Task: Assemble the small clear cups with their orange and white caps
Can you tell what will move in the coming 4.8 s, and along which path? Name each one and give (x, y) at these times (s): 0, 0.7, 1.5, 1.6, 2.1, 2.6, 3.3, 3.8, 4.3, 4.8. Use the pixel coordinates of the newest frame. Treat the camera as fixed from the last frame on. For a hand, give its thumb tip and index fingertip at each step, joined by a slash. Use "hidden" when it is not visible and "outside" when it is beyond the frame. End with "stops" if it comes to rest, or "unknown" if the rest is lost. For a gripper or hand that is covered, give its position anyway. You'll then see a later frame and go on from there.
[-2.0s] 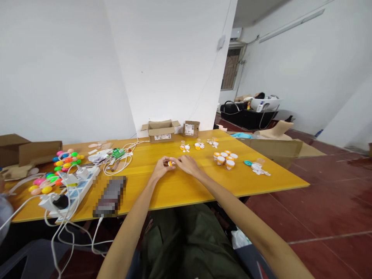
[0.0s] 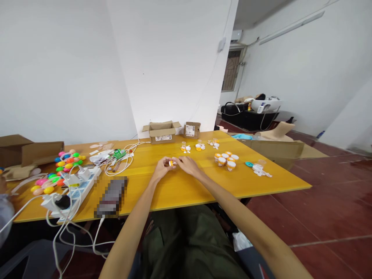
left hand: (176, 168)/(172, 162) (176, 168)/(172, 163) (172, 161)/(168, 155) (173, 161)/(168, 154) (174, 162)/(171, 158) stops
right hand: (172, 160)/(175, 166) (171, 161)/(174, 165) (167, 158)/(170, 161) (168, 158)/(170, 160) (171, 157)/(171, 161) (169, 155)/(172, 165) (169, 154)/(173, 167) (171, 157)/(171, 162) stops

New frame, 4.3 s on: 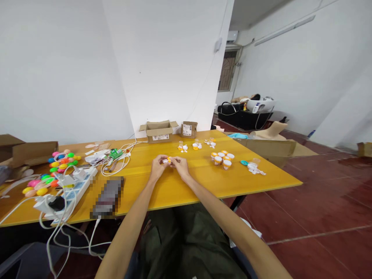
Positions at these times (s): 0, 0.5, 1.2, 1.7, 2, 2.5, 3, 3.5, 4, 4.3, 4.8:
clear cup with orange and white cap: (167, 161) (167, 161) (167, 161) (167, 161) (167, 161) (168, 161) (168, 161) (169, 159) (206, 159) (208, 160) (211, 160)
right hand: (167, 157)/(168, 162) (167, 159)/(168, 161) (167, 159)/(168, 162) (167, 159)/(169, 162) (168, 159)/(169, 162) (168, 159)/(169, 162) (168, 158)/(169, 162) (167, 159)/(170, 161) (203, 159)/(202, 160) (201, 158)/(200, 148) (179, 152)/(183, 144)

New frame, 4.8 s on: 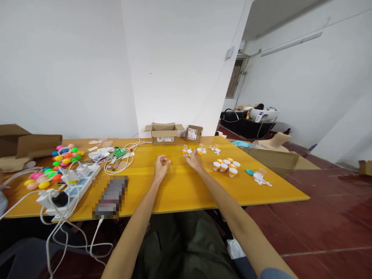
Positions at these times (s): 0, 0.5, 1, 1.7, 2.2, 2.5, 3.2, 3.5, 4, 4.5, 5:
small clear cup: (185, 148) (185, 147) (179, 148) (164, 159) (167, 161) (165, 162) (163, 161) stops
orange cap ring: (185, 153) hidden hidden hidden (171, 166) stops
round white cap: (189, 151) hidden hidden hidden (172, 164) stops
small white plastic parts: (186, 155) hidden hidden hidden (169, 165) (167, 166) (176, 168) (176, 168) (173, 167) hidden hidden
left hand: (169, 161)/(166, 157) (168, 162)/(165, 159) (167, 162)/(165, 161) (163, 161)/(163, 157) (168, 168)/(168, 158) (166, 168)/(168, 158) (161, 166)/(164, 159) (161, 166)/(163, 159) (164, 167)/(161, 162) (163, 168)/(162, 166) (164, 167)/(163, 166)
right hand: (183, 155)/(187, 147) (178, 150)/(185, 145) (176, 152)/(177, 149) (162, 163)/(159, 159) (169, 162)/(162, 156) (169, 165)/(163, 157) (175, 162)/(170, 159) (173, 165)/(171, 165) (171, 168)/(167, 165) stops

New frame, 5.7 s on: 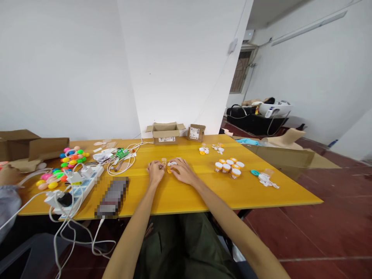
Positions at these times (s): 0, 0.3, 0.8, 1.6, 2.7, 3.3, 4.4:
left hand: (163, 167)/(164, 167) (165, 169)/(167, 167) (169, 172)/(169, 169) (172, 171)/(172, 167) (171, 173)/(173, 170) stops
right hand: (171, 170)/(168, 172) (178, 167)/(174, 166) (178, 169)/(173, 169) (183, 165)/(175, 165) (178, 166)/(171, 165) (177, 166)/(175, 168) (176, 168)/(173, 170)

